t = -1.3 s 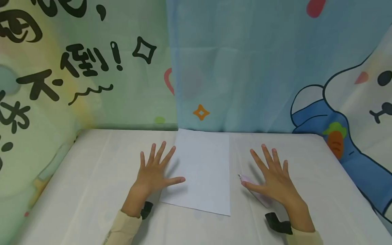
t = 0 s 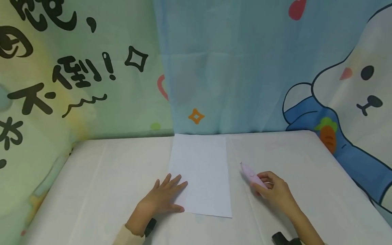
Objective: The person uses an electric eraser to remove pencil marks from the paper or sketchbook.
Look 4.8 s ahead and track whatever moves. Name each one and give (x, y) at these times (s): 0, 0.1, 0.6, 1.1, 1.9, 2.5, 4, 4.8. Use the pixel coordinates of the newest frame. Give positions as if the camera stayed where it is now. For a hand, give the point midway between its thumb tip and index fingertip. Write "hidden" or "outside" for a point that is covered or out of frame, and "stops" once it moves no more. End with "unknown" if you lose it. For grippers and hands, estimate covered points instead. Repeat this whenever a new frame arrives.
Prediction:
pink electric eraser: (254, 178) (254, 177) (264, 162) (266, 153) (259, 159) (251, 146) (235, 137) (233, 138)
right hand: (263, 176) (262, 173) (270, 157) (276, 147) (265, 153) (256, 141) (241, 135) (239, 137)

